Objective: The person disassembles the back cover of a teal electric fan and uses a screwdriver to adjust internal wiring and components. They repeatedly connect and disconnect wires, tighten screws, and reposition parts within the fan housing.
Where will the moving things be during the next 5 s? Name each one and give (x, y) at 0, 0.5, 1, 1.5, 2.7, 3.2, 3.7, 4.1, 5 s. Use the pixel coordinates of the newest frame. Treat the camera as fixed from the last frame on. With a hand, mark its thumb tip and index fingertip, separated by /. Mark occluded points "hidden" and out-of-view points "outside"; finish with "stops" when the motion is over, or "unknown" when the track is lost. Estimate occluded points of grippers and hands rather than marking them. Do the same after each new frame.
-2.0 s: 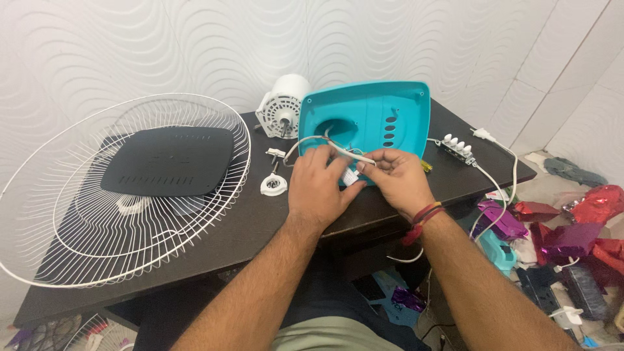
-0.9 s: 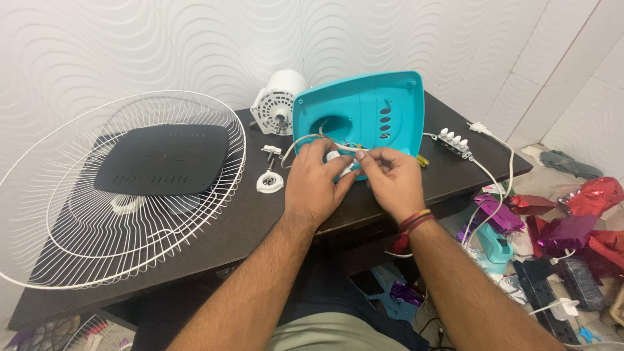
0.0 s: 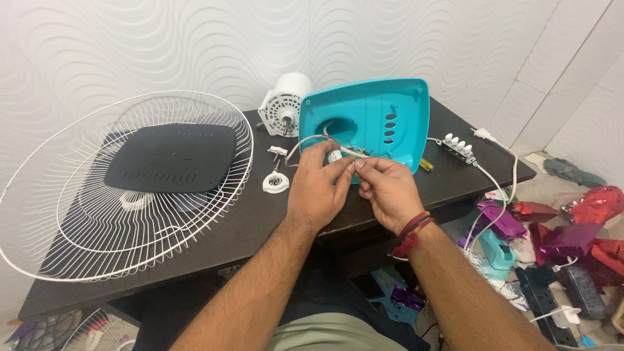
left hand: (350, 171)/(350, 157) (347, 169)/(344, 160) (348, 170)/(345, 160) (346, 172)/(341, 165) (281, 180)/(274, 183) (288, 181)/(275, 169) (341, 190)/(330, 152) (343, 175)/(341, 152) (325, 172)/(331, 155)
right hand: (359, 162)/(354, 165) (357, 168)/(352, 166) (357, 169)/(352, 165) (347, 178)/(346, 169) (348, 177)/(346, 173) (347, 176)/(347, 172) (353, 175)/(348, 171) (360, 171)/(357, 162) (407, 155)/(422, 149)

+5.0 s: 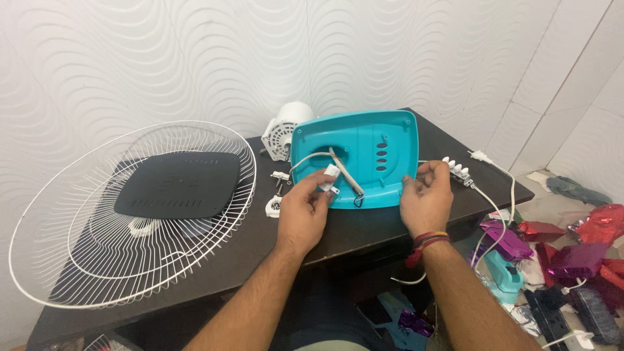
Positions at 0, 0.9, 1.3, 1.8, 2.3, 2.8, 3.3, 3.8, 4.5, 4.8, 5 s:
white capacitor with attached wires: (330, 176) (330, 171) (329, 174) (329, 171) (326, 176) (327, 181) (326, 178) (323, 179) (352, 171) (375, 170) (380, 179)
left hand: (327, 194)/(332, 178) (336, 210)/(326, 168) (328, 209)/(321, 171) (333, 211)/(336, 174) (327, 204)/(327, 177) (329, 206)/(331, 176) (330, 206)/(330, 175) (329, 203)/(328, 172) (318, 198)/(316, 173) (315, 190)/(291, 161) (316, 191)/(287, 160)
right hand: (406, 177)/(420, 171) (349, 192)/(365, 177) (350, 171)/(345, 160) (355, 174)/(352, 164) (349, 181)/(352, 175) (354, 174)/(350, 173) (341, 165)/(339, 159) (345, 165)/(348, 154) (344, 175)/(344, 156) (372, 172)/(373, 154) (382, 181)/(378, 160)

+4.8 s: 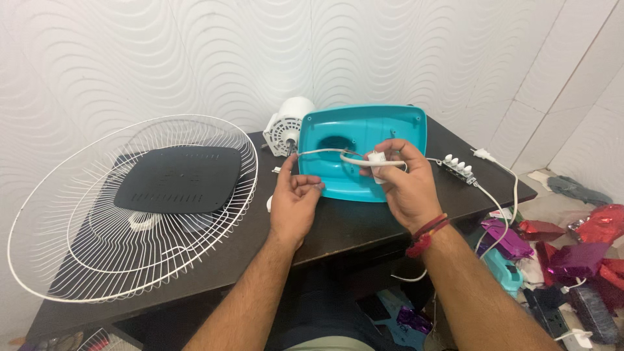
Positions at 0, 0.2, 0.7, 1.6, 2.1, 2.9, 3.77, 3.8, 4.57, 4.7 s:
white capacitor with attached wires: (378, 166) (384, 175) (387, 174) (362, 194) (359, 194) (377, 204) (402, 207) (402, 207) (400, 200) (400, 200)
left hand: (317, 186)/(293, 156) (318, 187)/(289, 155) (315, 187)/(300, 163) (345, 203)/(340, 193) (342, 200)/(339, 200) (346, 208)/(335, 200) (329, 191)/(334, 187) (329, 192)/(334, 188) (328, 199)/(329, 202) (325, 198)/(328, 207)
right hand: (376, 168)/(377, 149) (386, 177)/(382, 156) (388, 175)/(380, 153) (385, 202)/(368, 198) (362, 168)/(365, 165) (365, 208)/(358, 192) (393, 211)/(383, 195) (387, 212)/(378, 192) (332, 195)/(333, 194) (328, 201)/(328, 202)

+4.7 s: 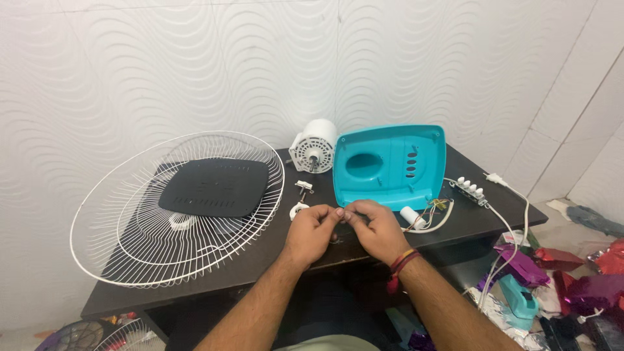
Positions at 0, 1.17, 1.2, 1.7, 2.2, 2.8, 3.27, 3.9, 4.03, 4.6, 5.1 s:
left hand: (340, 211)/(343, 220) (323, 203)/(320, 223) (322, 203)/(320, 223) (327, 204)/(331, 209) (321, 198)/(328, 210) (331, 206)/(337, 219) (333, 208)/(332, 213) (341, 221)/(340, 224) (342, 224)/(338, 229) (341, 219)/(340, 220) (338, 212)/(332, 212)
right hand: (343, 214)/(343, 215) (378, 191)/(377, 194) (377, 192)/(376, 194) (341, 207)/(340, 211) (337, 211)/(336, 215) (351, 213)/(336, 209) (345, 217)/(343, 215) (338, 211)/(331, 194) (342, 210)/(342, 182) (342, 210)/(336, 204) (339, 216)/(337, 210)

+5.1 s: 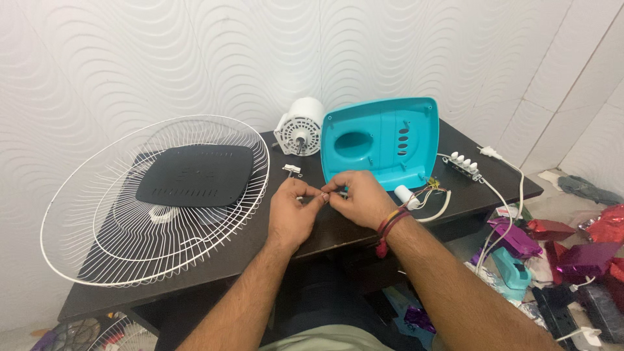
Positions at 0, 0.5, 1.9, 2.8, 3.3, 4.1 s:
white capacitor with attached wires: (407, 197) hidden (389, 170) (380, 163) (377, 159) (386, 155)
left hand: (327, 194)/(321, 195) (318, 188)/(314, 196) (333, 200)/(324, 174) (330, 196)/(316, 176) (342, 204)/(339, 171) (339, 202)/(336, 177)
right hand: (328, 198)/(326, 192) (363, 180)/(363, 153) (369, 180)/(383, 149) (359, 176)/(372, 157) (375, 166)/(381, 148) (385, 159)/(392, 147)

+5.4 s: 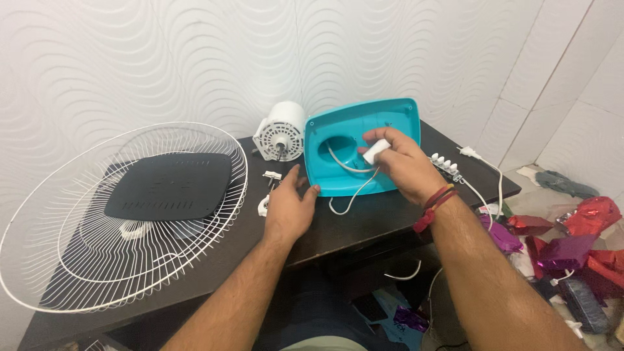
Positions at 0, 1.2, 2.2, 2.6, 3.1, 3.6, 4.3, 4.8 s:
teal plastic fan housing: (363, 146) (357, 160) (348, 167) (339, 167) stops
white capacitor with attached wires: (376, 151) (359, 168) (339, 174) (356, 166) (339, 172) (335, 168) (325, 175) (313, 175)
left hand: (317, 189)/(295, 166) (311, 186)/(296, 173) (321, 196)/(290, 183) (310, 194)/(265, 156) (303, 192)/(283, 161) (320, 200)/(320, 197) (314, 200)/(300, 173) (312, 184)/(306, 165)
right hand: (376, 156)/(363, 138) (364, 179)/(357, 160) (342, 180)/(340, 164) (357, 174)/(357, 159) (342, 183)/(342, 165) (340, 178)/(338, 149) (333, 180)/(329, 168) (320, 178)/(326, 177)

